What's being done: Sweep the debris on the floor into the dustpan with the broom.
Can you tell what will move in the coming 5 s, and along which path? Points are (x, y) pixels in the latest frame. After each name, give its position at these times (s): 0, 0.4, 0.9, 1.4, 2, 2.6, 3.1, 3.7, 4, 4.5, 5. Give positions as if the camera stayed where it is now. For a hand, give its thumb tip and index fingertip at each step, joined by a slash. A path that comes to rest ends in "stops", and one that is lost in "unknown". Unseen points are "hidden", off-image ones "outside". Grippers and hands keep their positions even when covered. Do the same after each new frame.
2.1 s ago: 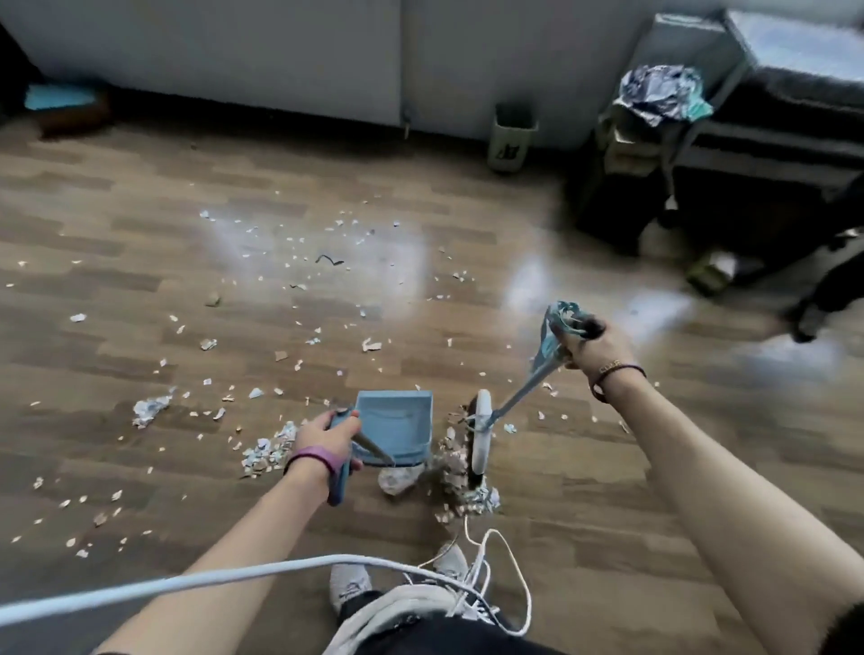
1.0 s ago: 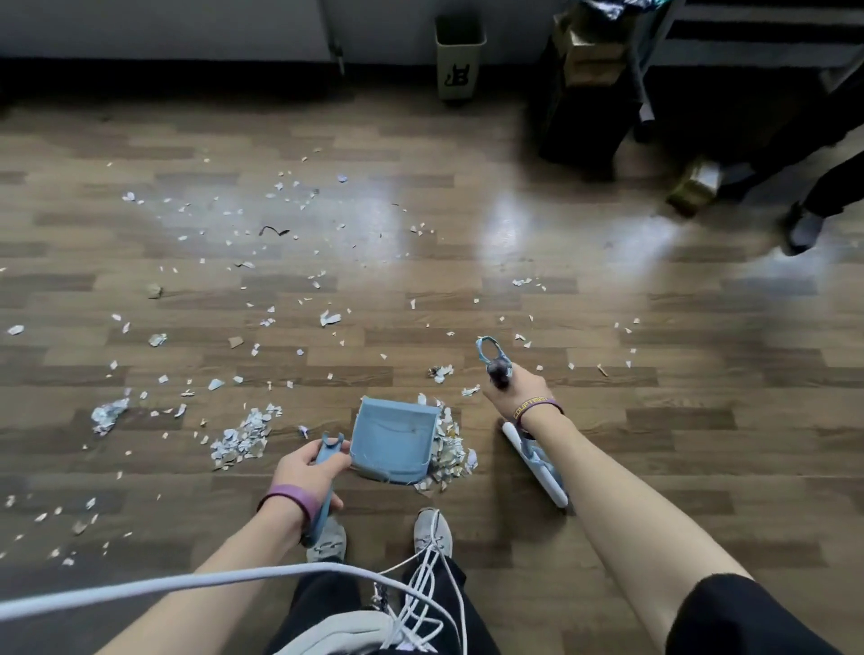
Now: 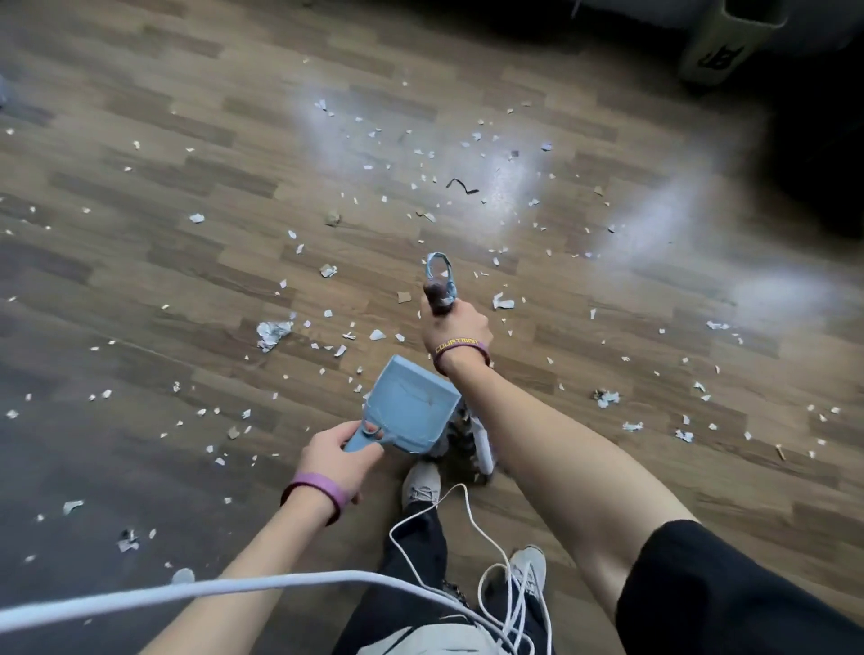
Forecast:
blue long-handled dustpan: (409, 405) (365, 374) (789, 464) outside outside outside outside (623, 383) (568, 416) (855, 308) outside
blue and white broom: (475, 438) (443, 375) outside outside outside outside outside (703, 402) (654, 384) outside outside
pile of paper scraps: (452, 439) (372, 475) (364, 395) stops
left hand: (378, 446)/(387, 438) (365, 406)/(366, 409) (752, 440)/(761, 446) outside outside outside outside (625, 427)/(617, 419) (594, 450)/(576, 440) (837, 314)/(822, 309) outside
right hand: (432, 301)/(433, 320) (484, 285)/(487, 309) outside outside outside outside outside (631, 285)/(622, 305) (661, 264)/(660, 284) outside outside

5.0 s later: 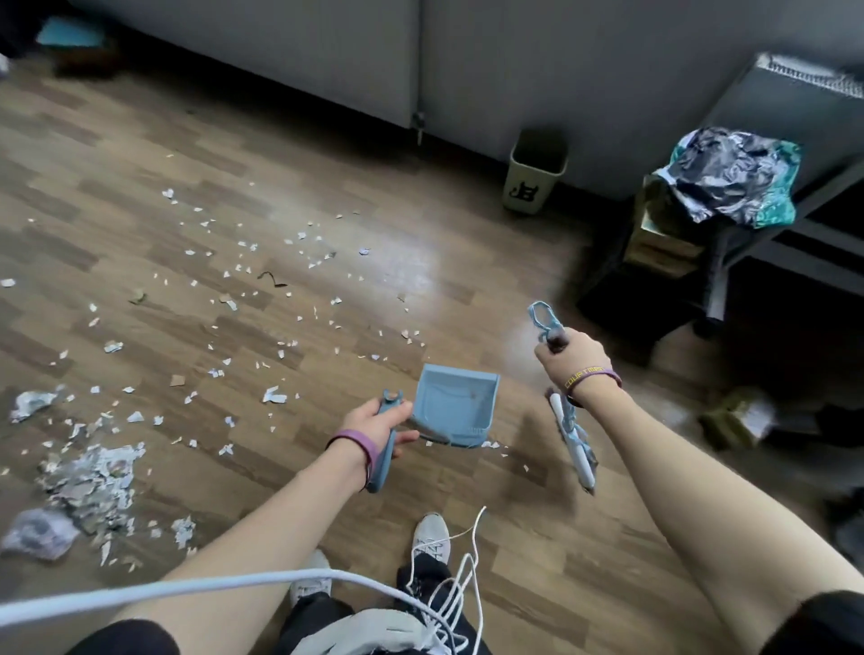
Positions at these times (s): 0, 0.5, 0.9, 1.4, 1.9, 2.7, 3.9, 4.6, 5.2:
blue long-handled dustpan: (452, 405) (362, 386) (105, 382) outside (39, 296) (295, 207) outside outside (201, 110)
blue and white broom: (571, 432) (487, 395) (224, 378) outside (103, 275) (392, 205) outside (49, 173) (304, 98)
left hand: (412, 403)/(409, 401) (331, 386)/(328, 382) (80, 401)/(81, 395) outside (2, 303)/(2, 299) (265, 226)/(262, 220) outside outside (173, 126)/(172, 125)
right hand: (541, 344)/(545, 353) (417, 381)/(427, 391) (129, 345)/(144, 358) outside (103, 162)/(111, 186) (332, 160)/(352, 165) outside outside/(23, 102) (242, 73)/(259, 76)

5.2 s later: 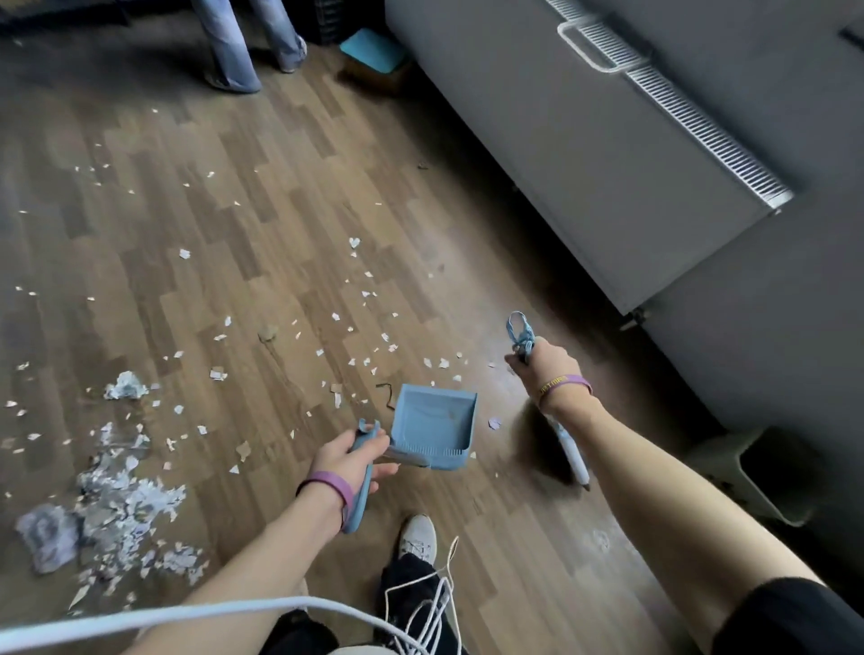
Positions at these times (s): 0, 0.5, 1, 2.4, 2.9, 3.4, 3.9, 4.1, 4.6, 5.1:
blue long-handled dustpan: (432, 427) (324, 430) (21, 485) (442, 250) (425, 254) (197, 296) outside outside (26, 216) (288, 102)
blue and white broom: (567, 446) (461, 404) (154, 433) (508, 241) (521, 271) (307, 282) outside outside (84, 188) (353, 88)
left hand: (387, 435)/(386, 430) (285, 455)/(285, 447) outside (387, 257)/(388, 251) (394, 260)/(394, 260) (174, 317)/(173, 312) outside outside (21, 218)/(12, 210) (254, 109)/(254, 106)
right hand: (509, 356)/(525, 362) (376, 388)/(381, 391) outside/(15, 424) (491, 161)/(503, 172) (459, 223)/(462, 229) (211, 269)/(223, 276) outside outside (71, 80)/(94, 107) (321, 28)/(336, 38)

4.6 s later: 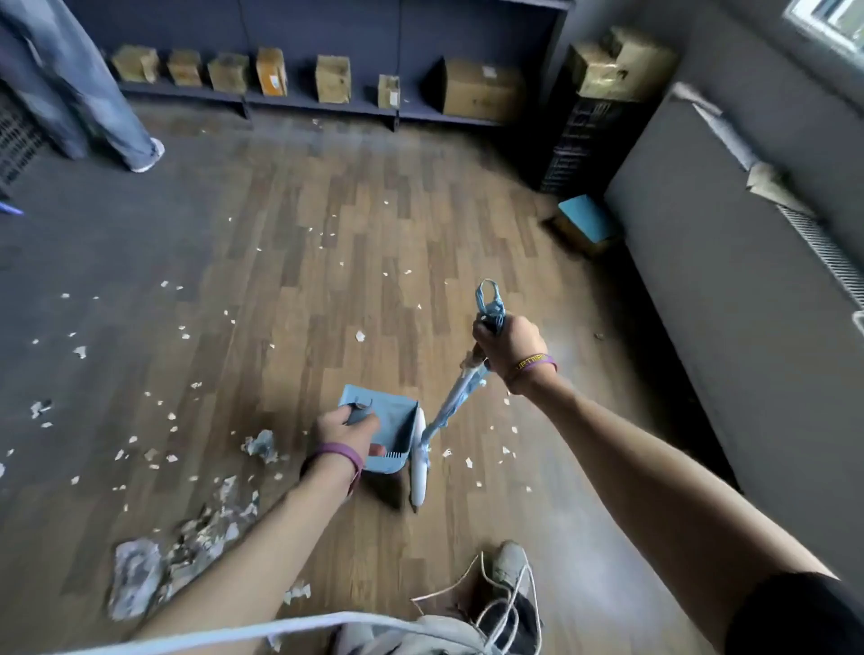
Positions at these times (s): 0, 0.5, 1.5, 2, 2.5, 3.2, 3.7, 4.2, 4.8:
blue long-handled dustpan: (381, 427) (621, 365) (490, 358) (260, 406) (251, 370) (563, 243) (617, 216) (572, 235) (392, 277)
blue and white broom: (440, 420) (685, 368) (584, 373) (259, 341) (305, 372) (610, 237) (660, 224) (628, 247) (467, 298)
left hand: (374, 423)/(375, 420) (586, 361)/(590, 360) (470, 381)/(474, 375) (229, 437)/(230, 429) (244, 393)/(244, 386) (541, 244)/(541, 242) (604, 225)/(603, 224) (563, 241)/(562, 240) (383, 291)/(382, 289)
right hand: (480, 326)/(483, 350) (670, 299)/(680, 310) (537, 349)/(535, 358) (259, 344)/(264, 362) (300, 301)/(313, 321) (625, 218)/(622, 224) (664, 239)/(657, 236) (594, 266)/(594, 268) (396, 291)/(403, 299)

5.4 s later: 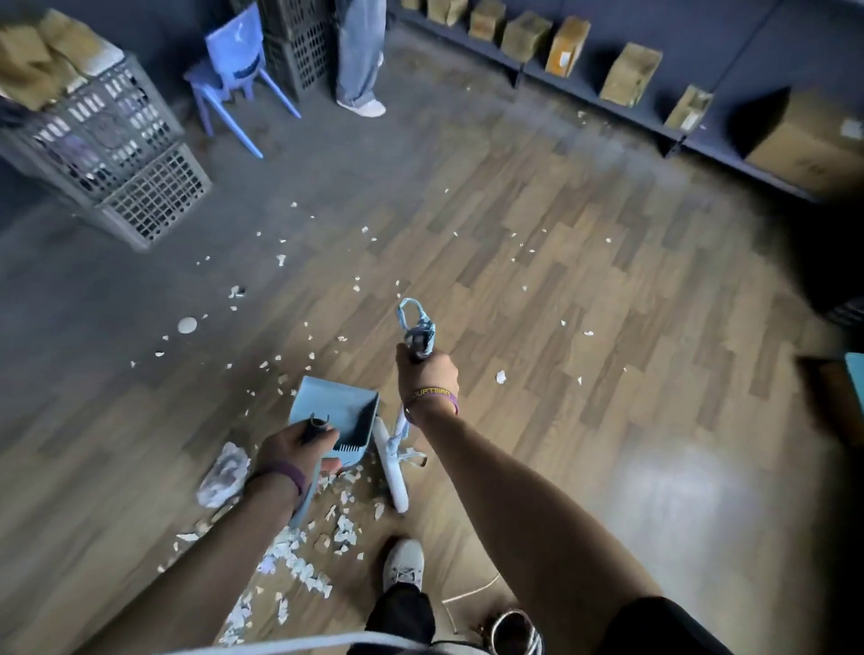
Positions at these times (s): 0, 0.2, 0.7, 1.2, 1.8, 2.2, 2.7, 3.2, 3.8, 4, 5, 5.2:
blue long-handled dustpan: (333, 417) (352, 398) (541, 330) (651, 266) (576, 287) (452, 353) (364, 375) (506, 245) (606, 142) (594, 148) (432, 334) (392, 379)
blue and white broom: (396, 442) (418, 409) (618, 324) (744, 257) (648, 262) (510, 314) (420, 343) (556, 225) (638, 102) (624, 112) (480, 244) (418, 296)
left hand: (339, 437)/(337, 432) (351, 405)/(349, 400) (521, 328)/(518, 324) (643, 278)/(635, 277) (564, 322)/(566, 311) (450, 378)/(441, 371) (388, 385)/(381, 380) (489, 254)/(492, 245) (593, 166)/(591, 155) (587, 176)/(578, 170) unknown
right hand: (406, 341)/(405, 365) (449, 325)/(451, 353) (648, 262)/(654, 282) (734, 221)/(744, 233) (584, 254)/(582, 261) (409, 304)/(417, 315) (371, 285)/(376, 290) (565, 175)/(557, 178) (640, 109)/(634, 102) (605, 127)/(601, 125) (397, 288)/(393, 280) (308, 335)/(310, 325)

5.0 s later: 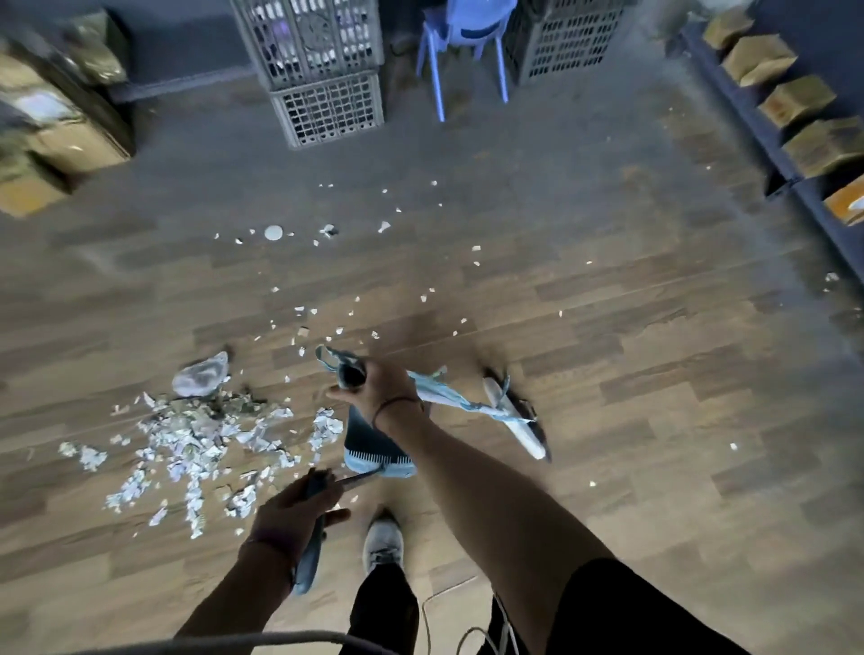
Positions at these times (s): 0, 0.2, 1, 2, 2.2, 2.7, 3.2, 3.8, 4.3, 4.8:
blue long-handled dustpan: (343, 458) (268, 470) (346, 416) (795, 405) (794, 400) (647, 403) (320, 440) (75, 464) (356, 288) (551, 183)
blue and white broom: (473, 405) (336, 421) (433, 402) outside outside (817, 446) (445, 461) (162, 429) (448, 255) (650, 116)
right hand: (322, 392)/(343, 373) (155, 391)/(197, 369) (479, 323)/(480, 314) outside outside (739, 461)/(719, 441) (336, 384)/(360, 388) (215, 295)/(213, 319) (494, 141)/(489, 166) (676, 46)/(674, 51)

